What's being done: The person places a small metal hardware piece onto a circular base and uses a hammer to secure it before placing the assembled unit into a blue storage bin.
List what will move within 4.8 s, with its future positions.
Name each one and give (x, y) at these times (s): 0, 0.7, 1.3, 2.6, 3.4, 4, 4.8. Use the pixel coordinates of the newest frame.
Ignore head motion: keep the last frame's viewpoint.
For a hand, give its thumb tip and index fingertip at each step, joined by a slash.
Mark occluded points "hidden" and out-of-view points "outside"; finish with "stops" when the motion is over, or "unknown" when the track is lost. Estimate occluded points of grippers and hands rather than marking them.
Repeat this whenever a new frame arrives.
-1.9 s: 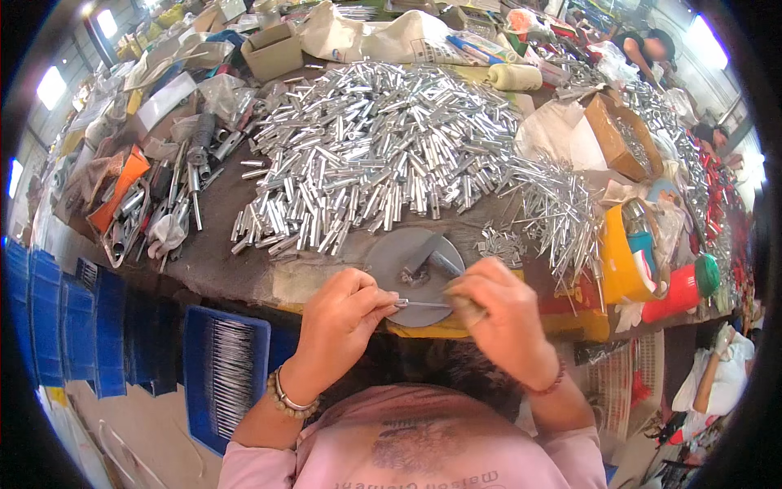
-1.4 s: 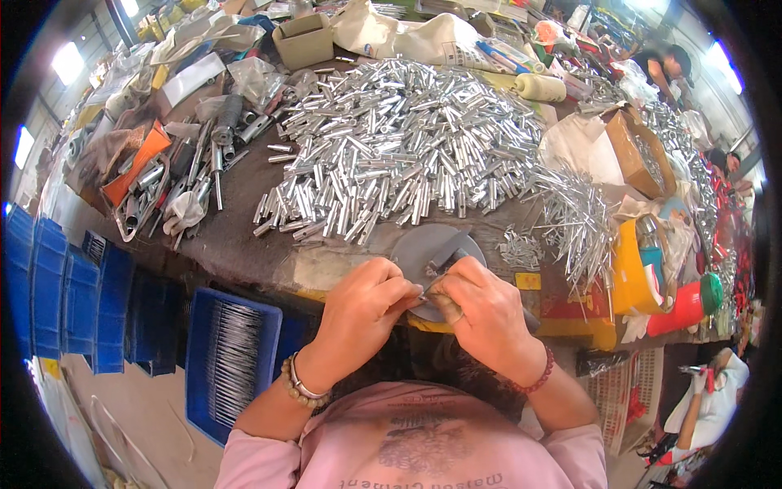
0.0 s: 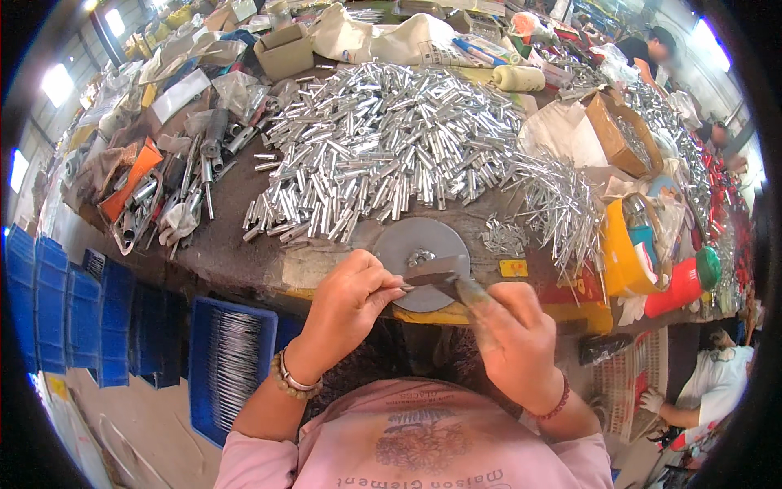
dark metal hammer: (450, 279) (459, 249) stops
silver tube with hinged rod: (406, 287) (410, 292) (407, 313) (225, 390) hidden hidden hidden
short silver metal tube: hidden hidden hidden hidden hidden (303, 226) (394, 284)
thin silver metal rod: hidden hidden hidden hidden hidden (565, 276) (437, 290)
left hand: (394, 296)/(391, 284) (391, 294)/(397, 281) (386, 314)/(370, 276) (226, 390)/(214, 389) (318, 233)/(313, 198) (303, 233)/(290, 203) (393, 292)/(391, 278)
right hand: (473, 319)/(454, 290) (456, 319)/(459, 307) (420, 364)/(423, 341) (482, 277)/(480, 254) (472, 311)/(469, 295) (567, 293)/(577, 278) (453, 303)/(454, 296)

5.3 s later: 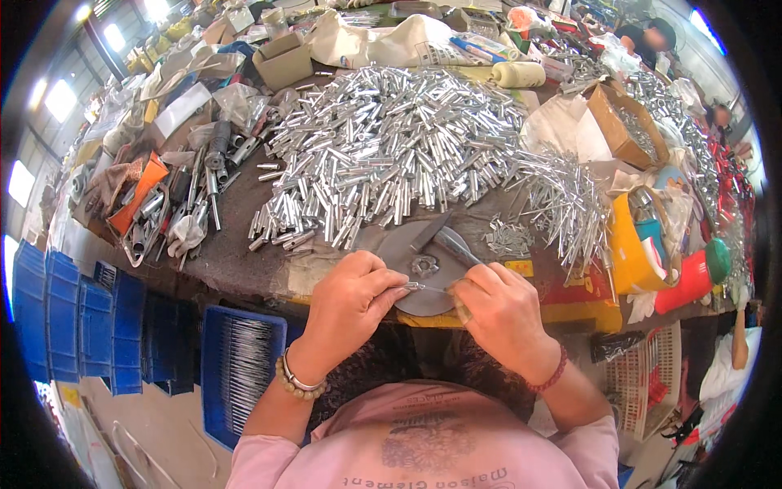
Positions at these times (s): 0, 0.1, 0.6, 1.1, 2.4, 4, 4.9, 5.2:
dark metal hammer: (455, 247) (455, 247) (455, 247) (455, 247) (455, 247) (455, 247) (449, 285) (451, 272)
right hand: (463, 301)/(458, 295) (463, 302)/(459, 294) (451, 303)/(448, 299) (536, 269)/(536, 262) (468, 288)/(468, 278) (425, 291)/(426, 283) (476, 320)/(455, 298) (478, 300)/(463, 272)

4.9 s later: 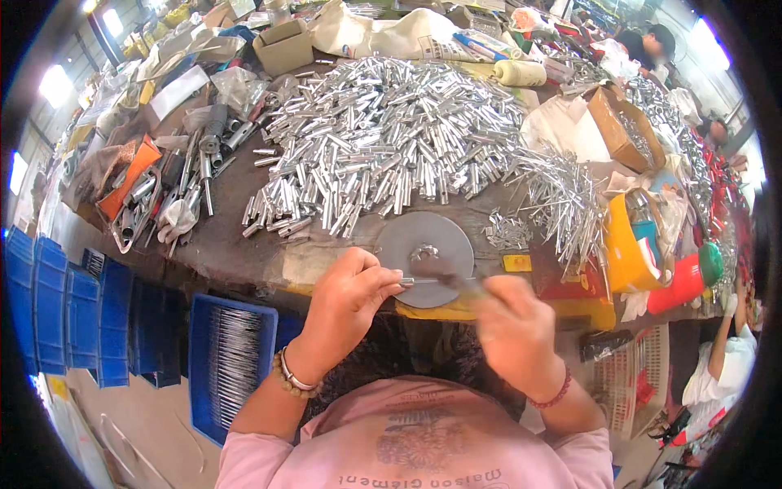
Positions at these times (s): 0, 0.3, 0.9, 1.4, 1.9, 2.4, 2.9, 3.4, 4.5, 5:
dark metal hammer: (450, 276) (453, 263) (473, 251) (473, 251) (473, 251) (473, 251) (473, 251) (473, 251) (471, 246) (478, 282)
short silver metal tube: (403, 281) (405, 282) (401, 285) (389, 300) (330, 291) (329, 292) (363, 302) (383, 315) (353, 313) (372, 314)
thin silver metal rod: (429, 280) (438, 280) (425, 318) (407, 340) (364, 338) (362, 335) (421, 313) (425, 304) (407, 299) (412, 299)
left hand: (394, 289)/(397, 274) (394, 289)/(397, 276) (387, 293)/(386, 265) (387, 318)/(370, 285) (339, 310)/(316, 279) (335, 308)/(314, 280) (361, 307)/(358, 275) (371, 306)/(380, 293) (364, 314)/(367, 301) (364, 328)/(379, 311)
right hand: (475, 312)/(456, 289) (478, 292)/(465, 263) (442, 341)/(443, 322) (416, 366)/(406, 353) (392, 348)/(373, 342) (383, 358)/(378, 366) (455, 320)/(457, 323) (466, 298)/(461, 301) (497, 274)/(490, 239) (499, 327)/(492, 293)

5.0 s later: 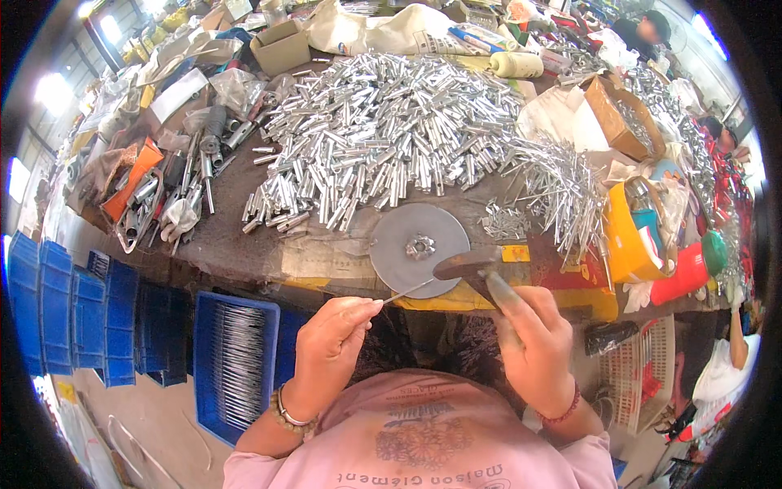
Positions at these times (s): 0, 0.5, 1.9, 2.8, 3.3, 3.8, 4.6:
dark metal hammer: (474, 273) (478, 269) hidden hidden hidden hidden (476, 229)
short silver metal tube: (370, 307) (370, 306) hidden hidden (325, 295) (292, 308) (218, 412)
thin silver metal rod: (409, 291) (409, 289) hidden hidden (349, 318) (325, 331) (240, 419)
left hand: (362, 321)/(377, 303) (361, 322)/(376, 305) (389, 315)/(380, 271) (353, 341)/(338, 300) (331, 306)/(326, 282) (288, 314)/(294, 300) (218, 412)/(213, 410)
right hand: (498, 319)/(488, 284) (496, 319)/(492, 284) (449, 311)/(450, 287) (406, 341)/(392, 333) (368, 340)/(368, 335) (352, 339)/(342, 336) (421, 313)/(410, 311)

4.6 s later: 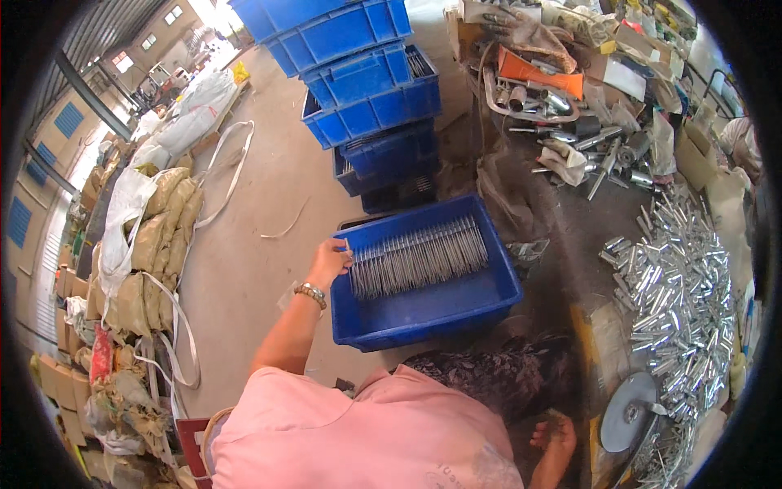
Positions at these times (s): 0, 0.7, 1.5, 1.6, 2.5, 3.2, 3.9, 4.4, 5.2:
short silver metal tube: hidden hidden hidden hidden hidden (611, 388) (606, 406) (609, 410) (605, 413)
left hand: (349, 252)/(347, 244) (378, 255)/(374, 250) (390, 245)/(382, 237) (415, 231)/(409, 224) (616, 340)/(640, 329) (605, 395)/(617, 382) (599, 408)/(611, 401) stops
right hand: (554, 422)/(550, 411) (546, 420)/(543, 406) (549, 415)/(544, 403) (548, 421)/(544, 409) (540, 472)/(548, 455) outside (603, 457)/(611, 452) (605, 450)/(609, 448) (609, 437)/(608, 436)

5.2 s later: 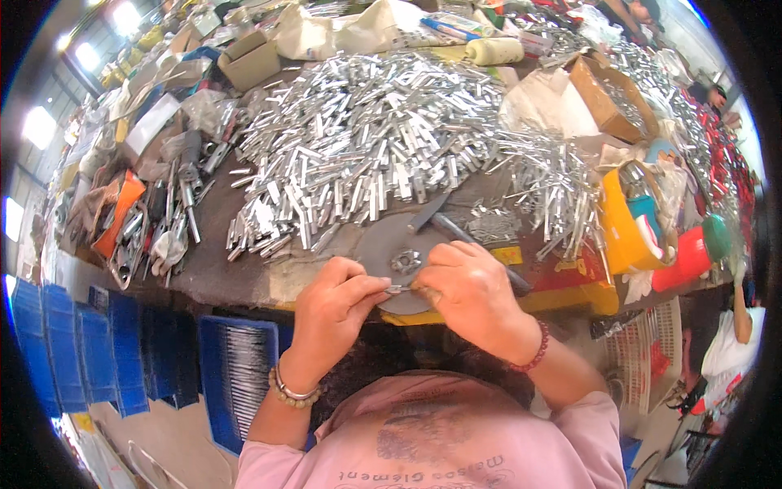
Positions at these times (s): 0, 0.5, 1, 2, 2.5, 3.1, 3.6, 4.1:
thin silver metal rod: (408, 290) (428, 289) (430, 287) (429, 287) (429, 287) (429, 288) (426, 290) hidden
right hand: (426, 287)/(423, 289) (532, 250)/(531, 245) (519, 251)/(521, 241) (521, 249)/(523, 238) (528, 248)/(527, 240) (529, 250)/(526, 228) (416, 288)/(400, 252) (406, 287)/(382, 257)

